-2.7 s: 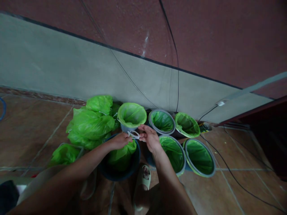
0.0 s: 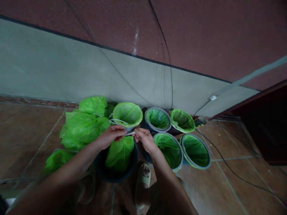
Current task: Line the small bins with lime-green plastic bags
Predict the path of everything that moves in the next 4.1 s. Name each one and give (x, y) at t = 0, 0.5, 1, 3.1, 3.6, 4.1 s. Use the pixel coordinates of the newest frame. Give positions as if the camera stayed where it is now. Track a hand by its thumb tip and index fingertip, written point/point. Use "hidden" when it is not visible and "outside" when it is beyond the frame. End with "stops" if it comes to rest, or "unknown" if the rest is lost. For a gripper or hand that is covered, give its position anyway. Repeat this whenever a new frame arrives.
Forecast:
filled lime-green drawstring bag: (120, 153) (120, 156) (119, 154) (119, 159) (121, 162) (121, 168)
right hand: (135, 130)/(136, 138) (131, 132)/(127, 136) (126, 141)/(126, 144) (120, 144)/(118, 144) (124, 136)/(123, 137) (121, 145)/(119, 138)

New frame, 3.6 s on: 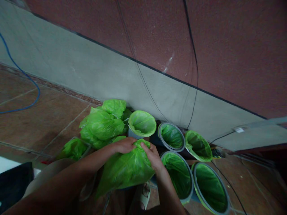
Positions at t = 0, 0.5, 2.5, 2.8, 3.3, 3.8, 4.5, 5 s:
filled lime-green drawstring bag: (126, 168) (126, 175) (115, 112) stops
empty lime-green plastic bag: (73, 149) (73, 149) (71, 141) (126, 126) (139, 152) (136, 167) (141, 152) (142, 155)
left hand: (137, 148)/(138, 150) (139, 147)/(137, 152) (122, 119)/(126, 119) (125, 131)/(126, 121) (130, 130)/(130, 133) (150, 150)/(149, 152) (136, 134)/(132, 137) (139, 149)/(143, 141)
right hand: (141, 144)/(139, 145) (137, 151)/(136, 144) (86, 135)/(86, 132) (132, 129)/(134, 127) (174, 147)/(173, 144) (162, 157)/(158, 152) (205, 156)/(204, 154) (153, 148)/(149, 144)

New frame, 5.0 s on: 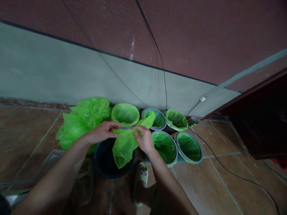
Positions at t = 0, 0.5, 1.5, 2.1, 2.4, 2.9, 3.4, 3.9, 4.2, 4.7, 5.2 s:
empty lime-green plastic bag: (127, 142) (126, 135) (131, 136) (138, 136) (143, 136) (144, 127) (141, 128) (141, 128) (140, 127) (140, 126) (137, 132)
right hand: (134, 132)/(130, 130) (151, 124)/(149, 123) (142, 123)/(142, 126) (170, 119)/(169, 122) (181, 120)/(181, 123) (183, 127)/(187, 125) (185, 123)/(185, 124) (186, 123)/(184, 124) (183, 124)/(184, 124) (180, 124)/(186, 124) (131, 127)/(130, 124)

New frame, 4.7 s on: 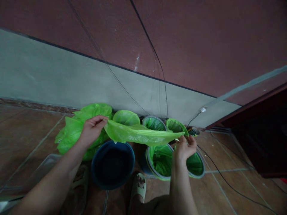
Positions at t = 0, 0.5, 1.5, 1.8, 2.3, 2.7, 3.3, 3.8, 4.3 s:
empty lime-green plastic bag: (140, 134) (138, 140) (146, 141) (147, 141) (145, 142) (146, 141) (136, 137) (126, 136) (123, 131)
left hand: (109, 121)/(110, 120) (132, 134)/(132, 124) (116, 134)/(116, 135) (116, 134)/(118, 134) (108, 129)/(109, 127) (108, 130)/(108, 129) (95, 123)/(94, 120) (94, 124)/(91, 121) (85, 121)/(82, 117)
right hand: (181, 134)/(186, 134) (132, 135)/(131, 132) (185, 133)/(187, 136) (185, 134)/(189, 137) (181, 133)/(184, 136) (188, 135)/(191, 138) (185, 135)/(187, 137) (154, 139)/(153, 132) (164, 134)/(165, 134)

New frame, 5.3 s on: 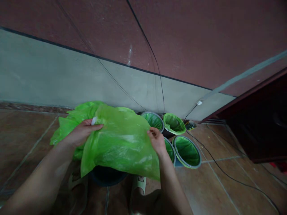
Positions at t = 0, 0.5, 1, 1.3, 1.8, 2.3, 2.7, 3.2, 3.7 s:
empty lime-green plastic bag: (121, 140) (115, 144) (119, 153) (119, 153) (121, 149) (120, 133) (119, 143) (119, 138) (123, 134)
left hand: (105, 128)/(105, 124) (86, 124)/(87, 119) (88, 124)/(86, 114) (87, 125)/(88, 114) (86, 125)/(87, 124) (83, 114)/(82, 114) (87, 116)/(85, 115) (90, 121)/(93, 122) (85, 128)/(87, 124)
right hand: (146, 132)/(148, 130) (143, 140)/(139, 143) (160, 131)/(160, 128) (157, 138)/(158, 130) (159, 139)/(157, 137) (165, 130)/(165, 130) (166, 129)/(165, 129) (162, 130)/(159, 132) (161, 136)/(162, 131)

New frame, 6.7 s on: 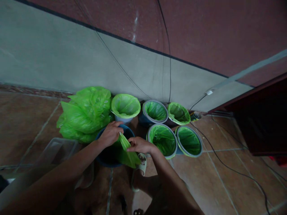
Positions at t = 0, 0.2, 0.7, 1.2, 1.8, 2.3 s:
empty lime-green plastic bag: (127, 152) (127, 151) (121, 145) (125, 156) (118, 157) (119, 150)
left hand: (118, 133)/(123, 135) (122, 133)/(128, 129) (121, 146)/(122, 147) (112, 129)/(116, 131) (125, 135)/(121, 140) (92, 134)/(93, 133)
right hand: (128, 150)/(127, 148) (125, 143)/(127, 145) (127, 137)/(129, 138) (127, 146)/(127, 137) (119, 140)/(120, 144) (141, 140)/(143, 136)

